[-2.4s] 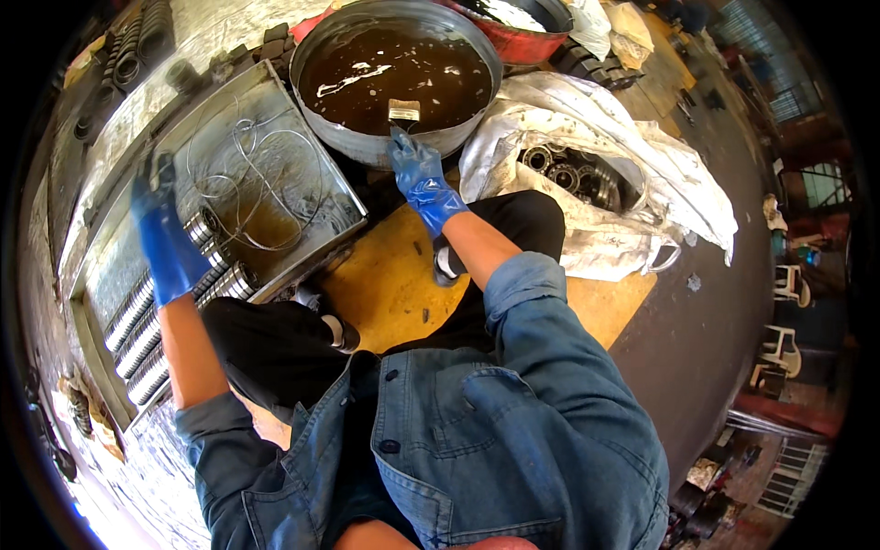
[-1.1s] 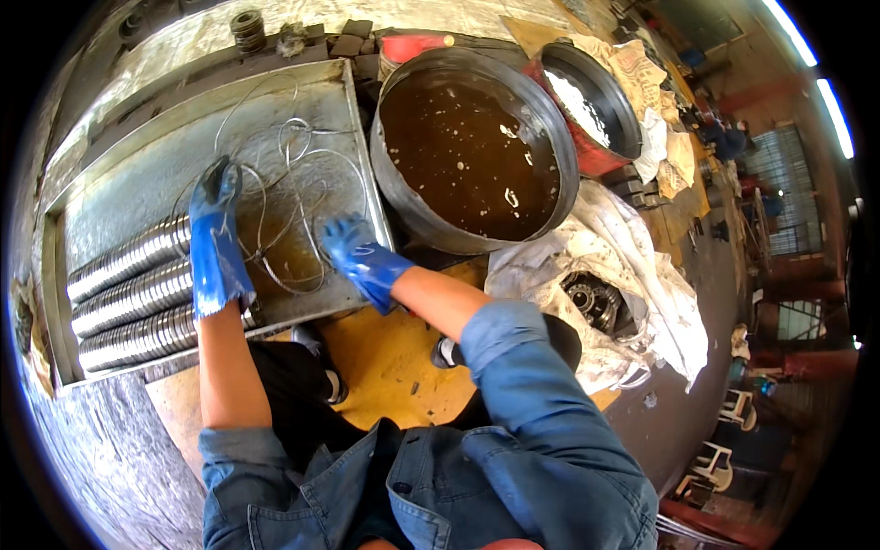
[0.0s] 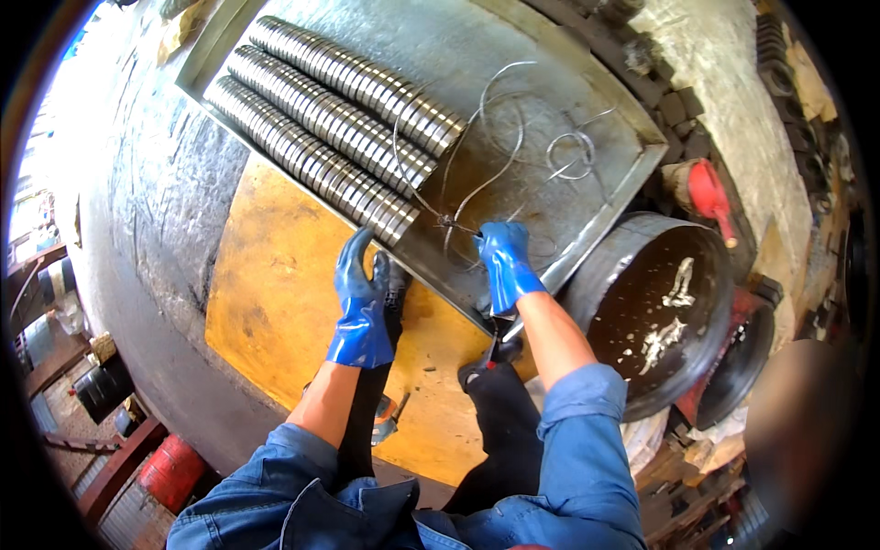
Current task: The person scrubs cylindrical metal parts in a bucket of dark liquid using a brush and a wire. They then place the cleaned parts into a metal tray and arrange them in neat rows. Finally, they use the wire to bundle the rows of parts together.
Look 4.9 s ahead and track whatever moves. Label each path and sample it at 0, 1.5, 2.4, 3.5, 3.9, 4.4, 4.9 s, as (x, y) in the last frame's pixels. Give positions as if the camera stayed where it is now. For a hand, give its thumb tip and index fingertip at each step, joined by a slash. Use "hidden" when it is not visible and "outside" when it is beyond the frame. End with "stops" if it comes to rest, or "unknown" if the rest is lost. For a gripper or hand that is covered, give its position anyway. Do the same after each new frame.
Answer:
steel cable with twisted wire end: (461, 213) hidden hidden hidden hidden hidden (114, 49)
left hand: (381, 250)/(370, 231) (97, 232)/(101, 232) (92, 192)/(99, 198) unknown

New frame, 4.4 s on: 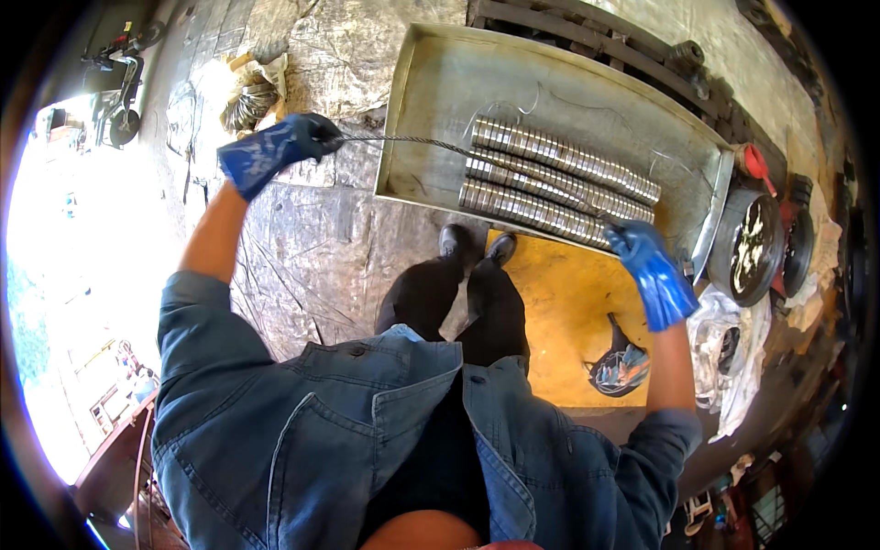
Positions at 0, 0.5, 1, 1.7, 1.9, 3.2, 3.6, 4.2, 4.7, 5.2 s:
steel cable with twisted wire end: (447, 147) (331, 189) (311, 156) (315, 180) (324, 171) (374, 202) (367, 200) (377, 198) (397, 207) (405, 196)
left hand: (340, 146)/(339, 141) (260, 155)/(257, 153) (276, 129)/(265, 128) (296, 168)/(298, 165) (303, 172)/(304, 173) (352, 204)/(352, 204) (352, 203)/(349, 206) (356, 197)/(352, 198) (372, 202)/(364, 201) (387, 181)/(383, 183)
right hand: (609, 233)/(610, 236) (466, 224)/(468, 223) (422, 204)/(425, 204) (454, 200)/(457, 197) (434, 208)/(435, 195) (441, 206)/(445, 205) (422, 208)/(425, 210) (435, 205)/(439, 207) stops

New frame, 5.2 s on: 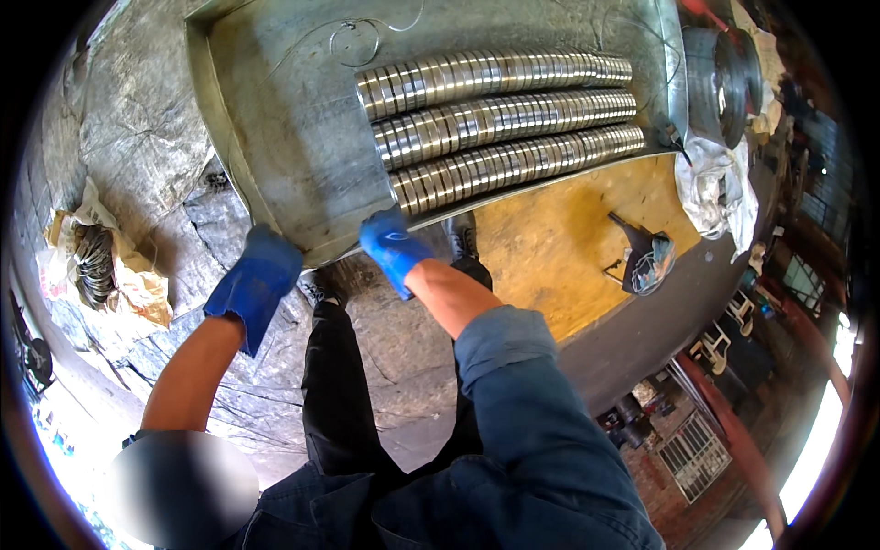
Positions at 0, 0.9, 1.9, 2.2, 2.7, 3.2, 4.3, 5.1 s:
steel cable with twisted wire end: (327, 261) (228, 217) (341, 178) stops
long bent steel wire: hidden hidden (676, 91) (676, 91) (676, 91) (676, 91) (689, 54) (679, 1)
left hand: (290, 259)/(286, 264) (297, 250)/(295, 252) (412, 297)/(401, 269) (494, 291)/(490, 265) (503, 248)/(492, 221) (578, 133)/(582, 110) (592, 119)/(604, 101) (573, 111)/(578, 87)
right hand: (369, 236)/(370, 236) (362, 238)/(364, 239) (478, 235)/(480, 219) (539, 241)/(537, 225) (537, 219)/(532, 202) (656, 154)/(655, 152) (614, 24)/(615, 22) (695, 34)/(692, 22)

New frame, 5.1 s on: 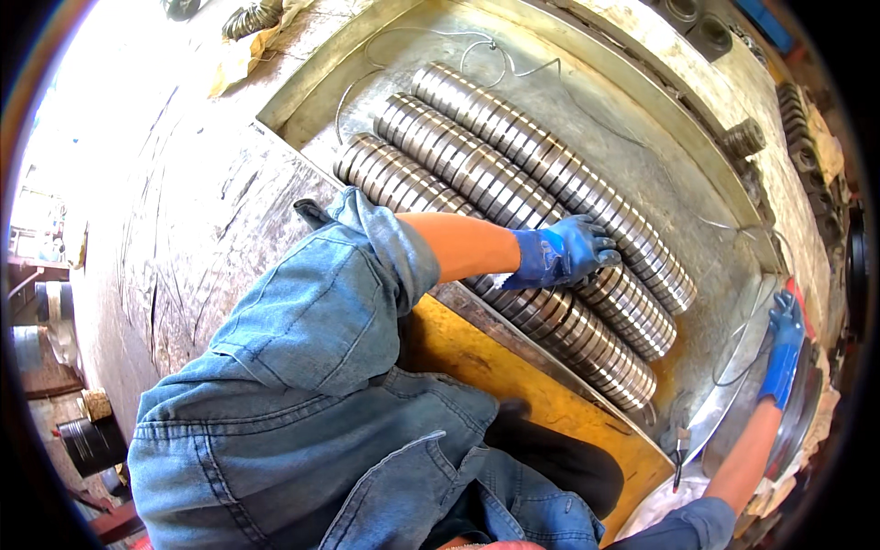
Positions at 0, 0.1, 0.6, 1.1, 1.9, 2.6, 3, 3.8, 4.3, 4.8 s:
long bent steel wire: (784, 254) (798, 255) (781, 241) (762, 328) (719, 355) (727, 379) (715, 332) (685, 378) (675, 363) (671, 352)
left hand: (592, 277)/(618, 255) (605, 277)/(630, 259) (634, 216)/(619, 170) (608, 250)/(617, 207) (601, 237)/(617, 212) (612, 250)/(629, 221) (625, 311)/(640, 274) (609, 296)/(625, 257) (599, 278)/(612, 241) (600, 279)/(614, 248)
right hand: (783, 305)/(785, 292) (795, 305)/(794, 288) (782, 299)/(781, 273) (760, 394)/(765, 386) (636, 416)/(638, 411) (762, 389)/(766, 386) (713, 332)/(702, 322) (709, 395)/(708, 401) (690, 379)/(689, 381) (677, 370)/(686, 355)

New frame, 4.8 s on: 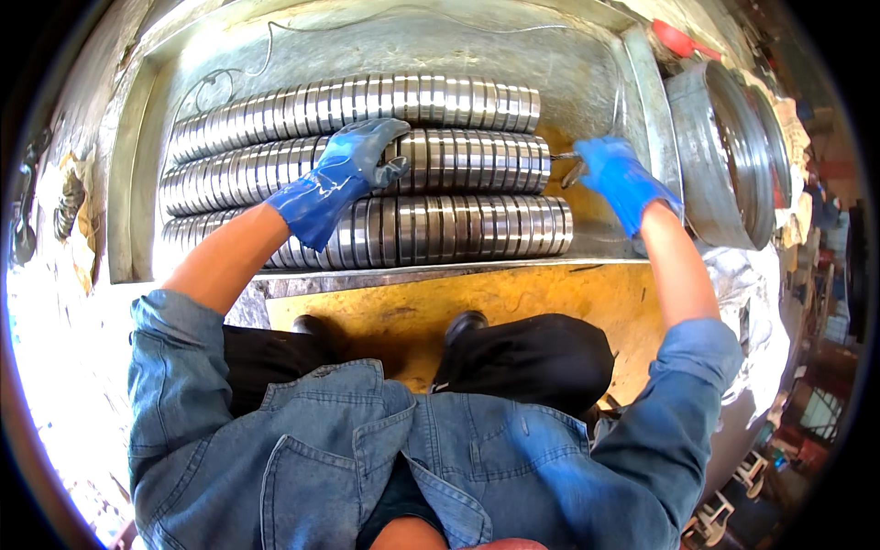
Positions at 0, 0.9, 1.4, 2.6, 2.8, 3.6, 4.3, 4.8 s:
steel cable with twisted wire end: hidden hidden hidden (142, 281) (148, 290) (148, 288) (147, 253) (147, 256)
thin wire with coiled loop: (214, 87) (214, 87) (214, 87) (111, 206) (102, 223) (110, 239) (119, 205) (122, 211)
long bent steel wire: (568, 162) (571, 158) (605, 162) (508, 64) (488, 49) stops
left hand: (409, 162)/(405, 125) (397, 172)/(406, 126) (227, 76)/(203, 63) (113, 251)/(116, 237) (114, 316)/(110, 307) (136, 278)/(138, 270) (124, 246)/(132, 234) (133, 241)/(142, 233)
right hand: (585, 174)/(583, 154) (578, 140)/(575, 113) (620, 180)/(628, 173) (561, 172)/(557, 169) (577, 194)/(583, 197) (565, 178)/(568, 173) (573, 186)/(576, 183) (571, 178)/(573, 175)

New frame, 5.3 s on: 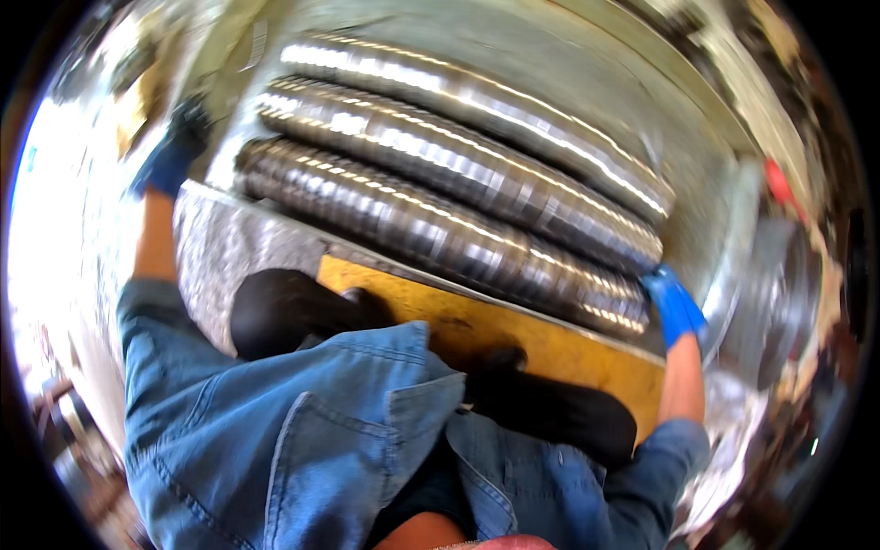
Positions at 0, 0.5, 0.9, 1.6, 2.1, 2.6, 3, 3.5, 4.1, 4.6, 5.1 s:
steel cable with twisted wire end: (217, 159) (209, 168) (218, 152) (217, 141) (241, 142) (253, 109) (239, 124) (225, 137) (222, 132) (220, 128) hidden
thin wire with coiled loop: (210, 105) (208, 121) (217, 117) (238, 111) (255, 106) (247, 101) (241, 96) (235, 89) (244, 83) (238, 97) hidden
long bent steel wire: (654, 136) (654, 136) (654, 136) (654, 136) (654, 136) (653, 150) (652, 162) (724, 262) (665, 259) (653, 219) (707, 357)
left hand: (194, 108)/(202, 98) (197, 150)/(202, 133) (199, 150)/(206, 141) (177, 153)/(182, 151) (218, 128)/(212, 131) (258, 114)/(260, 113) (226, 116)/(234, 110) (203, 111)/(217, 98) (228, 96)/(233, 93) (204, 130)/(207, 124) (472, 56)/(495, 14)
right hand: (646, 281)/(647, 279) (641, 286)/(640, 283) (643, 282)/(641, 285) (638, 259)/(638, 259) (649, 286)/(651, 281) (670, 264)/(670, 264) (647, 202)/(657, 186) (759, 245)/(753, 237) (719, 219)/(728, 205) (667, 207)/(667, 201) (783, 196)/(784, 198)

